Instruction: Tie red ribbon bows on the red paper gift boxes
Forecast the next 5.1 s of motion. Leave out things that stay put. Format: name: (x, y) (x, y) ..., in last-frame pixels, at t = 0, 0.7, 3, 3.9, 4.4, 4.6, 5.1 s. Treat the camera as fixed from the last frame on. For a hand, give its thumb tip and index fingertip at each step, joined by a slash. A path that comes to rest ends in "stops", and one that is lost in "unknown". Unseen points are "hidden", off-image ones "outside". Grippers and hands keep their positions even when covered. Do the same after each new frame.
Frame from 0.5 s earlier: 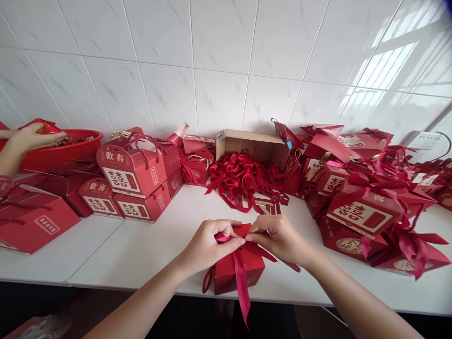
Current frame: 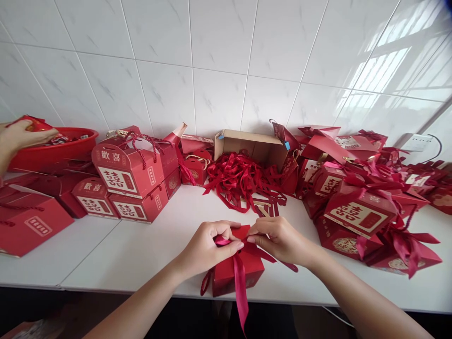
red gift box with rounded flaps and gold characters: (129, 168) (129, 168) hidden (232, 234) (236, 225) (233, 221) (233, 221)
right hand: (248, 238)/(249, 244) (253, 237)/(250, 244) (277, 255)/(269, 250) (251, 181)/(253, 182) (290, 150)/(290, 156) (273, 166)/(275, 163) (273, 155)/(273, 162)

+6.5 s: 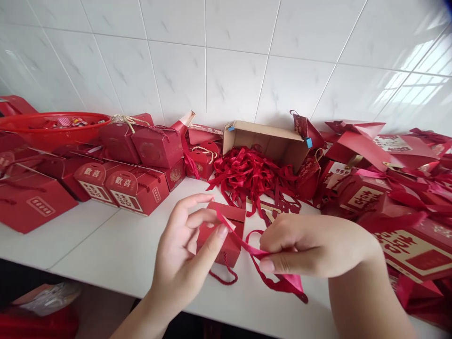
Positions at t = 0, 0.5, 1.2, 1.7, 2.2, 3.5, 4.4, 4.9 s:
red satin ribbon: (265, 259) (258, 255) (272, 255) (294, 251) (293, 257) (292, 256) (273, 252) (252, 215)
left hand: (223, 226)/(212, 201) (220, 247)/(217, 223) (240, 243)/(233, 213) (228, 225)/(237, 223) (226, 228)/(234, 232) (227, 228)/(235, 220) (237, 225)/(245, 213) (230, 225)/(234, 179)
right hand: (263, 278)/(300, 269) (260, 266)/(286, 283) (254, 255)/(266, 253) (275, 218)/(290, 226) (266, 217)/(284, 223) (257, 219)/(272, 226) (249, 221)/(251, 228) (244, 203)/(243, 206)

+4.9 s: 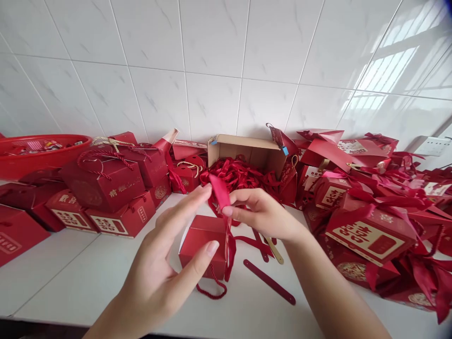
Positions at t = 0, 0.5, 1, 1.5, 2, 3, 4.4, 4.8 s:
red gift box with rounded flaps and gold characters: (206, 247) (207, 249) (208, 256) (208, 259) (208, 261) (214, 259) stops
red satin ribbon: (229, 226) (275, 248) (234, 250) (234, 252) (232, 255) (210, 228) (205, 240) (199, 247)
left hand: (209, 237)/(209, 195) (185, 235)/(182, 225) (186, 234)/(178, 223) (186, 239)/(186, 224) (187, 241)/(189, 226) (178, 241)/(186, 241) (153, 192)/(162, 192) (186, 183)/(194, 172)
right hand: (221, 216)/(221, 218) (244, 197)/(246, 218) (212, 229)/(212, 246) (204, 228)/(209, 244) (203, 230)/(214, 248) (247, 253)/(238, 257) (273, 200)/(274, 199) (240, 183)/(238, 183)

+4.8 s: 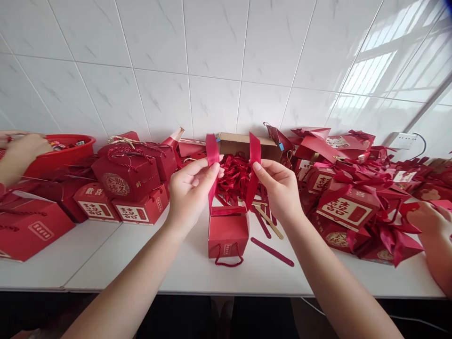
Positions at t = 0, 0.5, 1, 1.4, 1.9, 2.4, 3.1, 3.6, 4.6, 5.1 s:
red satin ribbon: (229, 210) (229, 210) (234, 182) (225, 194) (230, 184) (224, 220) (226, 218) (225, 221) (230, 215) (225, 216)
left hand: (219, 165)/(221, 158) (219, 163)/(224, 161) (236, 186)/(240, 190) (218, 179)/(223, 175) (206, 187)/(211, 168) (166, 232)/(172, 218) (220, 220)/(211, 214) (210, 217)/(191, 227) (222, 208)/(216, 197) (211, 219)/(203, 232)
right hand: (255, 165)/(252, 166) (263, 164)/(260, 161) (238, 182)/(232, 179) (241, 192)/(230, 196) (263, 176)/(255, 181) (293, 216)/(291, 226) (241, 211)/(246, 226) (248, 218)/(256, 229) unknown

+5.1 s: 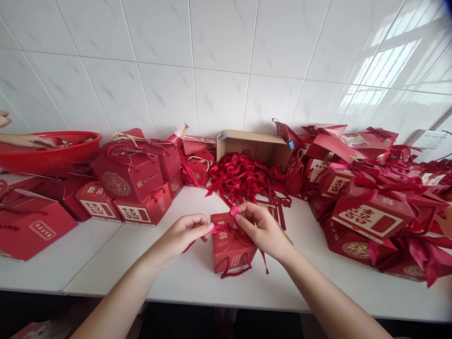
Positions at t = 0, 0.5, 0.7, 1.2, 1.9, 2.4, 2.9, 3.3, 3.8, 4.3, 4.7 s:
red gift box with rounded flaps and gold characters: (232, 244) (228, 248) (229, 249) (226, 254) (226, 246) (226, 251) (227, 255) (228, 254) (227, 254) (227, 255) (228, 251)
red satin ribbon: (231, 221) (232, 219) (232, 217) (227, 223) (234, 228) (232, 230) (226, 234) stops
left hand: (216, 224)/(207, 238) (228, 205)/(231, 201) (225, 219)/(220, 223) (221, 222)/(221, 226) (226, 222)/(226, 220) (226, 226)/(227, 226) (224, 227)/(229, 219) (227, 229)/(235, 218) (225, 217)/(231, 209) (227, 223)/(223, 229) (228, 215)/(223, 224)
right hand: (233, 215)/(233, 220) (229, 219)/(244, 234) (230, 218)/(237, 228) (231, 225)/(225, 222) (230, 219)/(227, 231) (235, 235)/(230, 233) (247, 242)/(238, 231) (239, 222)/(234, 212) (243, 234)/(221, 240) (245, 236)/(221, 242) (244, 235)/(224, 241)

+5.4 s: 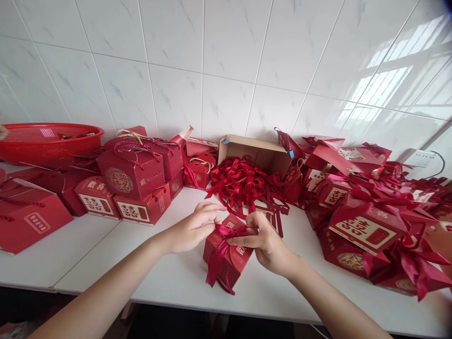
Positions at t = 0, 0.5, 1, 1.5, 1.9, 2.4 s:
red satin ribbon: (224, 235) (229, 230) (234, 230) (231, 228) (232, 230) (235, 232)
left hand: (216, 226)/(221, 234) (239, 225)/(229, 234) (239, 232)/(230, 236) (240, 227)/(230, 235) (238, 229)/(229, 236) (238, 232)/(226, 236)
right hand: (244, 238)/(225, 243) (250, 234)/(236, 237) (258, 226)/(258, 229) (247, 218)/(250, 230) (253, 213)/(256, 226) (256, 214)/(257, 228)

